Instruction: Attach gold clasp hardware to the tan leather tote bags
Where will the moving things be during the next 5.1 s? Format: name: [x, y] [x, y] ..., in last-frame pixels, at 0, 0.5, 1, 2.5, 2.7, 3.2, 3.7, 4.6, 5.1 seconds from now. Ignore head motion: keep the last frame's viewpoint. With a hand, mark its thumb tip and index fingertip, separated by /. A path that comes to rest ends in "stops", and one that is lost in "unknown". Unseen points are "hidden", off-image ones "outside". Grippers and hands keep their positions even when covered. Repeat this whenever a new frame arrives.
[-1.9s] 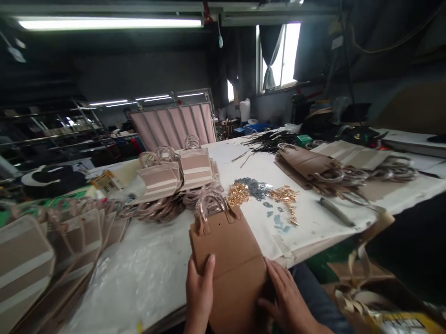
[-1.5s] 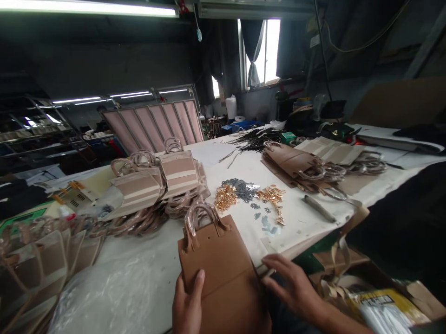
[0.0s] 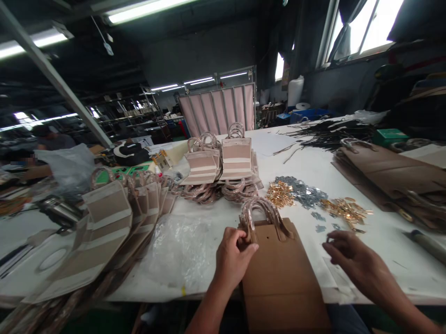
tan leather tote bag panel with handles: [277, 274] [271, 257] [276, 276] [277, 273] [275, 271] [276, 264] [290, 259] [291, 260] [297, 257]
small gold strap clasp: [328, 240] [262, 242] [264, 242] [256, 237] [255, 237] [247, 239] [258, 235] stops
left hand: [252, 244]/[248, 241] [252, 251]/[249, 250] [248, 244]/[236, 229] [251, 237]/[254, 237] [252, 238]/[256, 236] [254, 242]/[245, 230] [279, 237]/[279, 224] [303, 229]/[302, 232] unknown
right hand: [324, 246]/[326, 240] [264, 253]/[259, 242] [266, 248]/[262, 239] [258, 245]/[255, 246] [257, 242]/[256, 240] [281, 239]/[281, 238] [349, 234]/[348, 236] [327, 249]/[313, 241] unknown

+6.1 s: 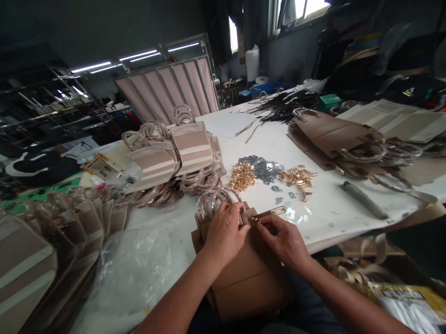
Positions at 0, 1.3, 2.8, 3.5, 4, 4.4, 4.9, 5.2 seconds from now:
tan leather tote bag panel with handles: [240, 264] [244, 283] [227, 275] stops
small gold strap clasp: [256, 221] [262, 234] [255, 231] stops
gold turn-lock clasp: hidden hidden [253, 190] [244, 266] [248, 272] [251, 277] [253, 284] [253, 280]
left hand: [245, 227]/[243, 210] [249, 233]/[243, 236] unknown
right hand: [258, 225]/[257, 227] [262, 236]/[258, 216] [255, 193]/[256, 197] [251, 269]/[252, 269] [252, 279]/[257, 283] [258, 277]/[255, 272] [258, 279]/[257, 290] [258, 278]/[254, 278]

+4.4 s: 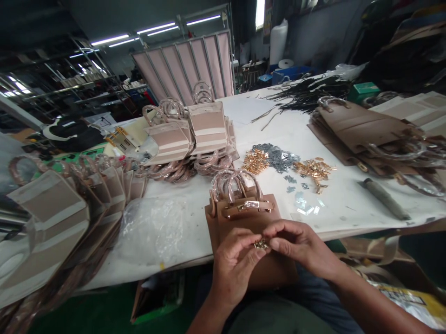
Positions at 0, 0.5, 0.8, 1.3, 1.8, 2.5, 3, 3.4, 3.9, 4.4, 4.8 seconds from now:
tan leather tote bag panel with handles: [249, 239] [249, 239] [249, 239] [248, 243] [246, 251] [250, 240] stops
gold turn-lock clasp: [261, 244] [263, 249] [263, 246] [248, 230] [236, 238] [249, 208] [246, 207] [245, 207] [245, 211] hidden hidden
left hand: [264, 249]/[264, 240] [264, 252]/[264, 246] [262, 250]/[262, 243] [233, 231]/[220, 213] [235, 220]/[228, 212] [217, 209]/[235, 206] [218, 209]/[237, 206] [219, 209]/[238, 206] [219, 208]/[237, 203] stops
right hand: [268, 244]/[266, 241] [269, 246]/[267, 254] [269, 244]/[264, 245] [251, 231]/[251, 234] [239, 241]/[237, 239] [255, 212]/[250, 208] [249, 209]/[248, 210] [248, 207]/[248, 210] [246, 210]/[248, 214] stops

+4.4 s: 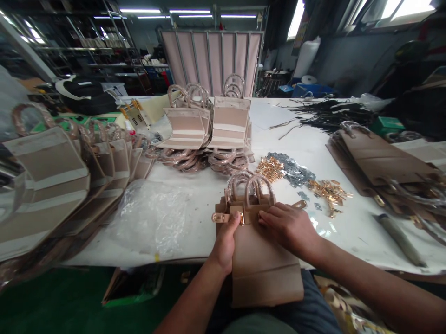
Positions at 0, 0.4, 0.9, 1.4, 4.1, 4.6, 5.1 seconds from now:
tan leather tote bag panel with handles: [263, 252] [264, 253] [263, 253] [260, 253] [223, 124] [220, 122] [223, 116]
right hand: [263, 219]/[264, 223] [264, 219]/[264, 221] [261, 220]/[264, 222] [261, 219]/[260, 220] [235, 141]/[236, 130] [224, 125]/[223, 105] [221, 102]/[231, 101]

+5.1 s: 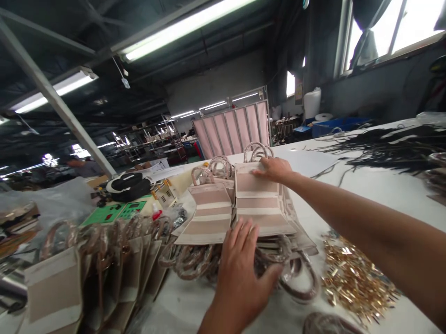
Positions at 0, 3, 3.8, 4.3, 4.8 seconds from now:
tan leather tote bag panel with handles: [261, 197] [273, 202] stops

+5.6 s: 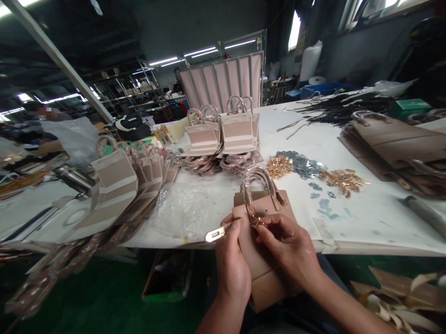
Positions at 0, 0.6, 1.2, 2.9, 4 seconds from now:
tan leather tote bag panel with handles: [270, 252] [273, 254] [274, 252] [275, 215] [269, 232]
small gold strap clasp: [257, 222] [254, 216] [257, 215] [258, 195] hidden
left hand: [237, 223]/[241, 218] [243, 221]/[247, 216] [247, 212]/[250, 212] [252, 202]/[234, 183] [291, 203]/[285, 201]
right hand: [259, 226]/[260, 227] [259, 224]/[253, 219] [263, 223]/[256, 219] [345, 186]/[347, 187] [276, 220]/[270, 218]

